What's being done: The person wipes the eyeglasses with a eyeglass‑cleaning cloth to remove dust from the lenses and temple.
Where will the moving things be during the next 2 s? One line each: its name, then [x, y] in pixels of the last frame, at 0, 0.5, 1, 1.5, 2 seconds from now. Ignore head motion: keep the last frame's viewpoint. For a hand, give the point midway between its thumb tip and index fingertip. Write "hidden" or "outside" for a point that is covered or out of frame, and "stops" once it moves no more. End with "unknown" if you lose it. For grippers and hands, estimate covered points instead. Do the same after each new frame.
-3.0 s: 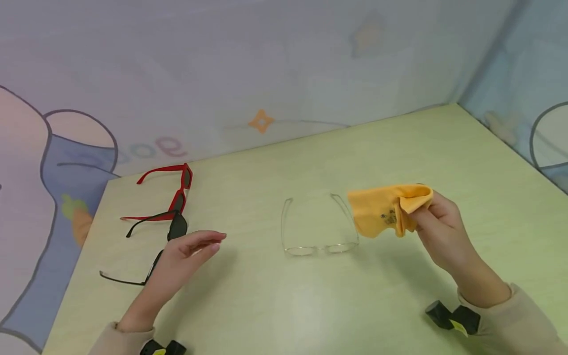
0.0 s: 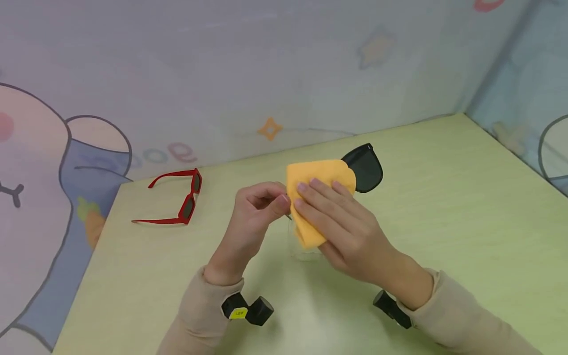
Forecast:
black sunglasses: [337, 183] [334, 190] [337, 200] [341, 206] [334, 203]
yellow cleaning cloth: [317, 194] [315, 209] [323, 205] [320, 213] [322, 222]
left hand: [289, 200] [283, 203] [287, 209] [290, 212] [284, 211]
right hand: [303, 209] [305, 225] [308, 220] [307, 227] [312, 236]

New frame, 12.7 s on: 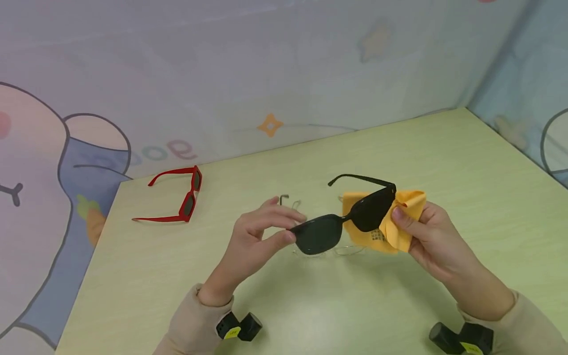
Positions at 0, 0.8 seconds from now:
black sunglasses: [343, 217] [331, 224]
left hand: [295, 229] [274, 199]
right hand: [382, 206] [374, 219]

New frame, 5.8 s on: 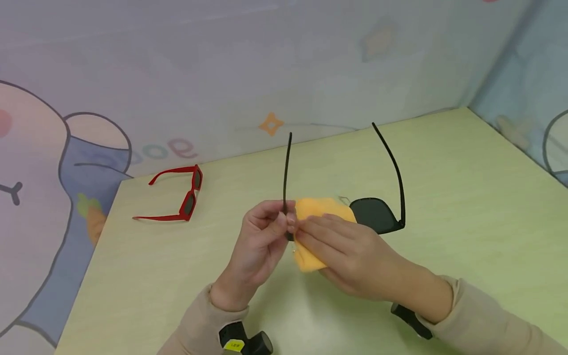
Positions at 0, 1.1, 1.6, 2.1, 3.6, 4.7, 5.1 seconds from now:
black sunglasses: [343, 217] [337, 217] [328, 215] [321, 212] [325, 213] [335, 214] [332, 214]
yellow cleaning cloth: [321, 228] [321, 223] [330, 229] [345, 212] [347, 204] [355, 201] [352, 202]
left hand: [284, 211] [278, 210] [269, 208] [269, 210] [276, 212] [291, 222] [289, 221]
right hand: [302, 238] [309, 233] [317, 242] [331, 225] [327, 216] stops

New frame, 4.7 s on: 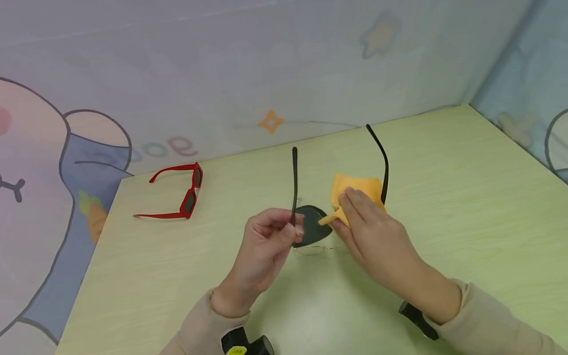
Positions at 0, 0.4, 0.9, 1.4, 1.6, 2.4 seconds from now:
yellow cleaning cloth: [356, 199] [353, 200] [347, 202] [349, 204] stops
left hand: [291, 221] [290, 219] [291, 220] [289, 217] [285, 213] [277, 207]

